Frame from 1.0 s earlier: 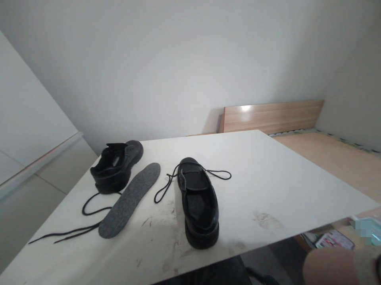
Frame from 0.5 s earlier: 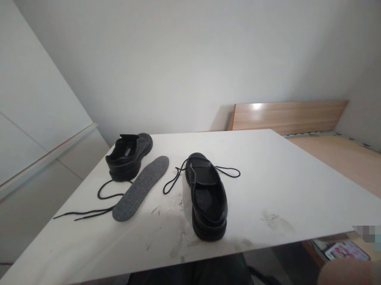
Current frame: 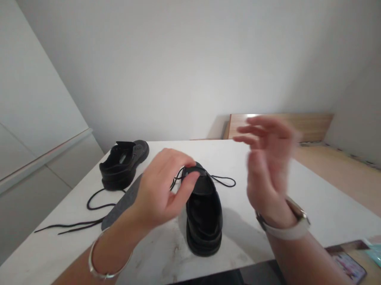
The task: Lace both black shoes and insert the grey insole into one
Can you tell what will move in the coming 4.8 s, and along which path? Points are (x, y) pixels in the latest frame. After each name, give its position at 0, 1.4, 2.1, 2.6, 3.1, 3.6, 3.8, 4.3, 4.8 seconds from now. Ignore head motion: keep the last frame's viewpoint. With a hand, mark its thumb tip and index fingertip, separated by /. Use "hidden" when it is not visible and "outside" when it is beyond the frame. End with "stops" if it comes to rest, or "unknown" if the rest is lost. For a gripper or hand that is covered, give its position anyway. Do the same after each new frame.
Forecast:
black shoelace: (212, 177) (193, 169) (201, 158) (201, 98) hidden hidden hidden (196, 172) (198, 172)
left hand: (193, 172)/(191, 167) (196, 169)/(185, 163) (181, 157)/(183, 157) (203, 178)/(200, 166) (205, 180)/(202, 168) unknown
right hand: (240, 151)/(239, 128) (194, 171)/(191, 168) (212, 141)/(211, 143) unknown

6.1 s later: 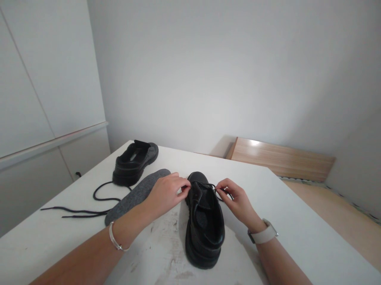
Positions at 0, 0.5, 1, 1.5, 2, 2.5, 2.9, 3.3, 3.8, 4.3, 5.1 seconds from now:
black shoelace: (207, 185) (207, 185) (207, 185) (206, 185) (207, 186) (204, 185) (202, 185) (202, 185) (202, 184) (202, 184) (228, 181)
left hand: (186, 188)/(189, 190) (188, 188)/(191, 190) (189, 188)/(191, 190) (191, 185)/(192, 188) (210, 203)/(197, 193) (180, 222)/(183, 223) (181, 191)/(183, 194) (188, 189)/(190, 191) (197, 188)/(197, 186) (186, 191)/(195, 187) (213, 124)/(213, 127)
right hand: (217, 188)/(216, 191) (216, 190)/(215, 192) (216, 190)/(212, 193) (215, 190)/(212, 193) (210, 202)/(208, 191) (214, 199)/(208, 190) (212, 199)/(207, 190) (213, 198)/(207, 190) (213, 198)/(207, 191) (219, 199)/(207, 191) (277, 127)/(281, 130)

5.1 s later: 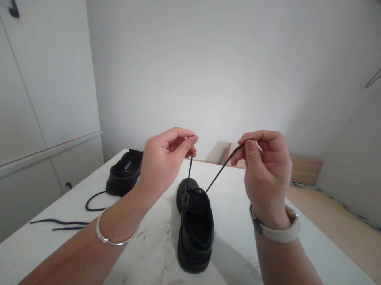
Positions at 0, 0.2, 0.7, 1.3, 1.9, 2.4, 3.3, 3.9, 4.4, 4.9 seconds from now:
black shoelace: (210, 186) (212, 181) (205, 182) (221, 169) (200, 184) (196, 190) (196, 192) stops
left hand: (197, 137)/(197, 140) (217, 144)/(217, 151) (222, 150)/(220, 159) (226, 156)/(225, 164) (206, 147)/(213, 156) (161, 163)/(162, 171) (176, 188)/(176, 192) (183, 197)/(185, 199) (185, 195)/(187, 198) (184, 196)/(188, 197)
right hand: (246, 140)/(249, 143) (230, 138)/(231, 140) (203, 183)/(201, 184) (201, 174)/(201, 182) (234, 159)/(227, 156) (249, 172)/(242, 175) (212, 191)/(214, 193) (207, 197)/(211, 201) (205, 198)/(207, 201) (205, 198)/(207, 201)

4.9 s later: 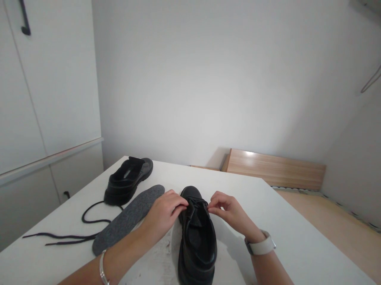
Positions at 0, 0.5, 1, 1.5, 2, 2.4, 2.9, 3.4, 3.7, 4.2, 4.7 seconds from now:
black shoelace: (198, 203) (198, 203) (197, 203) (198, 201) (201, 197) (197, 197) (193, 199) (206, 195) (203, 196) (198, 194) (194, 203)
left hand: (185, 206)/(190, 208) (185, 205)/(191, 208) (184, 213)/(192, 209) (185, 208)/(189, 213) (195, 173)/(198, 176) (203, 172)/(203, 174) (204, 173)/(203, 173) (210, 171)/(205, 174) (211, 172)/(206, 174) (205, 176)/(206, 170) (182, 190)/(182, 194)
right hand: (207, 209)/(210, 211) (204, 214)/(205, 207) (212, 218)/(201, 213) (211, 214)/(203, 212) (216, 185)/(215, 186) (225, 171)/(223, 171) (187, 194)/(188, 200) (210, 174)/(208, 175) (207, 173)/(205, 174) (211, 179)/(210, 180) (224, 191)/(220, 192)

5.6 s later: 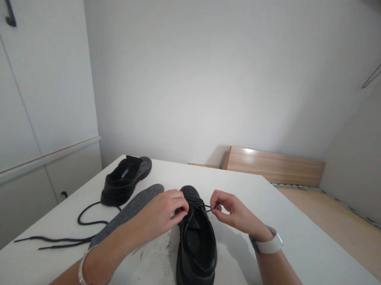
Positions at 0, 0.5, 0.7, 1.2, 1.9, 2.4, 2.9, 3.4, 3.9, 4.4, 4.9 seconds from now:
left hand: (185, 211)/(187, 216) (187, 211)/(193, 215) (198, 226)/(197, 215) (184, 214)/(189, 218) (204, 207)/(201, 203) (207, 205)/(205, 217) (202, 206)/(204, 208) (199, 207)/(203, 210) (197, 204)/(199, 208) (191, 203)/(188, 205) (202, 208)/(202, 206)
right hand: (213, 212)/(213, 211) (205, 212)/(206, 215) (204, 214)/(202, 211) (208, 221)/(198, 220) (205, 204)/(206, 206) (205, 207)/(203, 201) (204, 217)/(205, 216) (202, 204)/(200, 204) (207, 196)/(206, 198) (207, 203)/(206, 203) (204, 203)/(204, 203)

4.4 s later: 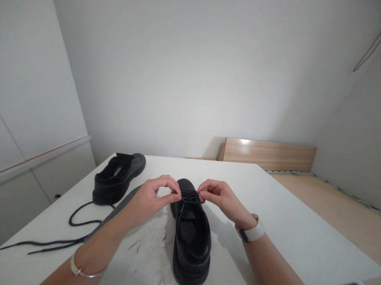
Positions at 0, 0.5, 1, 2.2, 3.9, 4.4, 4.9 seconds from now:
black leather shoe: (192, 231) (192, 231) (192, 231) (192, 231) (192, 231) (188, 228) (237, 196)
black shoelace: (190, 199) (194, 195) (195, 195) (193, 198) (192, 203) (188, 201) (234, 181)
left hand: (182, 195)/(179, 197) (194, 199)/(194, 197) (190, 193)/(190, 199) (193, 196)/(194, 202) (185, 203)/(185, 208) (137, 170)/(130, 164) (119, 173)/(117, 176)
right hand: (199, 194)/(198, 194) (195, 194)/(196, 194) (198, 188)/(201, 189) (197, 196)/(199, 203) (199, 203)/(198, 202) (180, 279)/(192, 254) (251, 213)/(249, 210)

